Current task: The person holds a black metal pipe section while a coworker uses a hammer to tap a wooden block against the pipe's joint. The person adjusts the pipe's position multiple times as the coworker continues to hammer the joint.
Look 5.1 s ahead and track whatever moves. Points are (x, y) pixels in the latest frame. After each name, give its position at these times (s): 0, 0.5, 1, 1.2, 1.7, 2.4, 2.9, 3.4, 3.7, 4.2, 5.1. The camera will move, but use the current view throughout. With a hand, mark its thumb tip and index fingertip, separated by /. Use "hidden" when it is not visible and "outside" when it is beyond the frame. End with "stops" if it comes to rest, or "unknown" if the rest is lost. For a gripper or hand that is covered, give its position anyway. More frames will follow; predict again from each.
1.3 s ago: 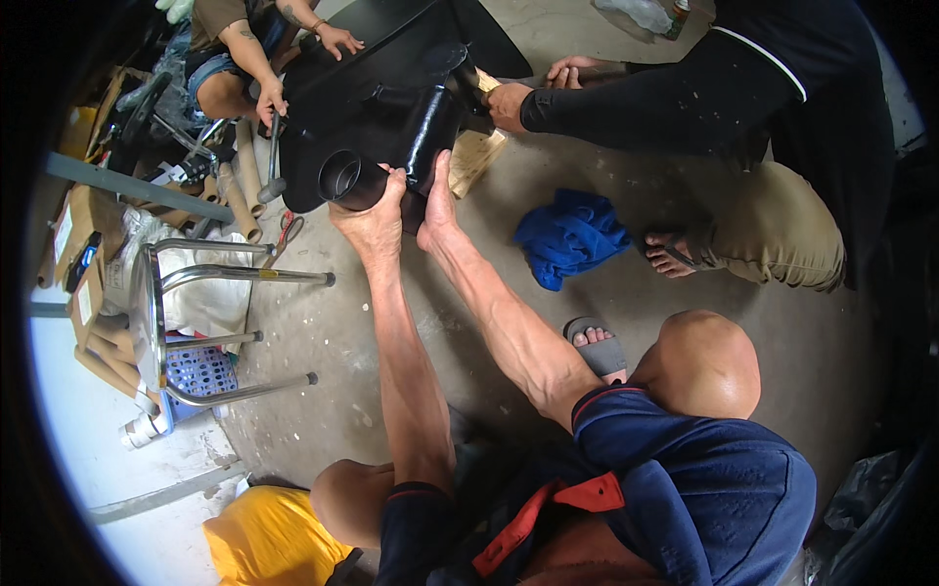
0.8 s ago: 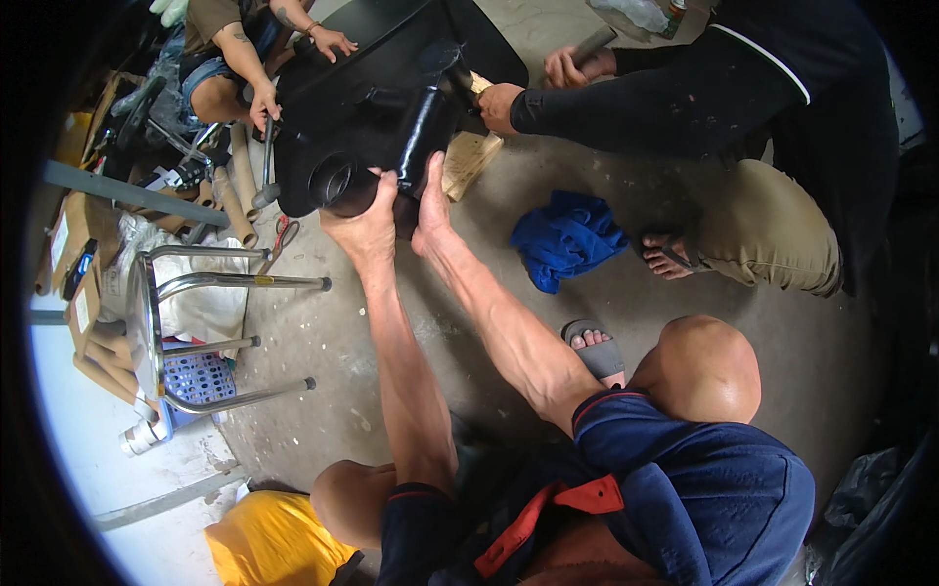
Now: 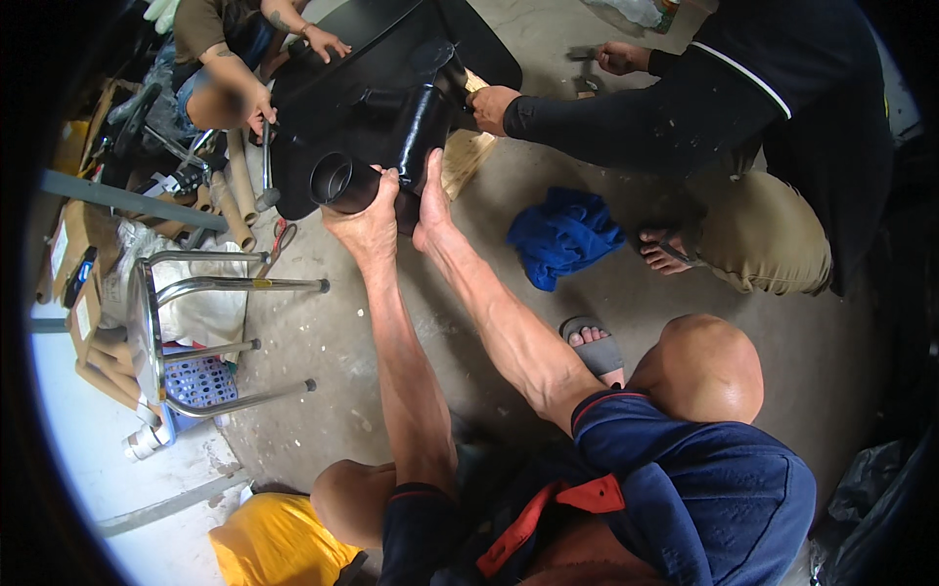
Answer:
black jointed metal pipe section: (412, 146) (412, 150) (414, 142) (413, 144) (411, 151) (410, 146) (413, 145) (417, 145) (419, 141) (417, 147) (415, 124)
right hand: (444, 150)/(406, 157) (441, 149)/(407, 158) (443, 145)/(404, 162) (442, 147)/(404, 161) (442, 150)/(410, 167) (441, 154)/(401, 166) (444, 152)/(397, 163) (449, 147)/(391, 165) (448, 150)/(397, 164) (450, 151)/(395, 164) (384, 96)/(377, 114)

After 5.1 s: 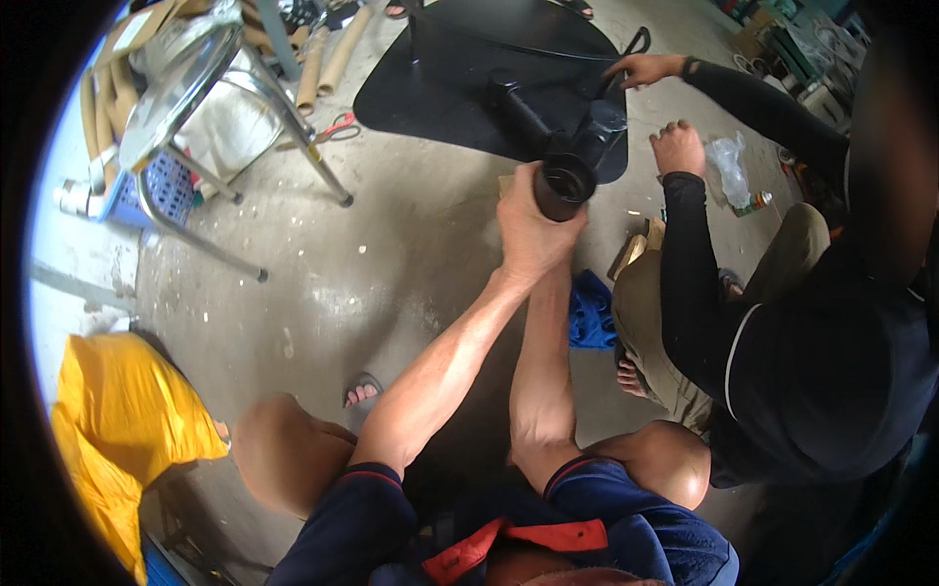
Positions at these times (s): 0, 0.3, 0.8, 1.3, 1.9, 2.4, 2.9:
black jointed metal pipe section: (581, 158) (586, 173) (578, 184) (593, 195) (584, 180) (585, 166) (594, 171)
left hand: (583, 202)/(551, 166) (607, 230)/(586, 180) (604, 239)/(584, 201) (640, 236)/(618, 198) (641, 221)/(620, 181) (632, 207)/(613, 170) (650, 213)/(628, 170)
right hand: (587, 121)/(553, 121) (559, 157)/(560, 141) (553, 189)/(553, 181) (580, 190)/(576, 182) (562, 256)/(556, 244) (563, 251)/(555, 238) (600, 182)/(589, 171)

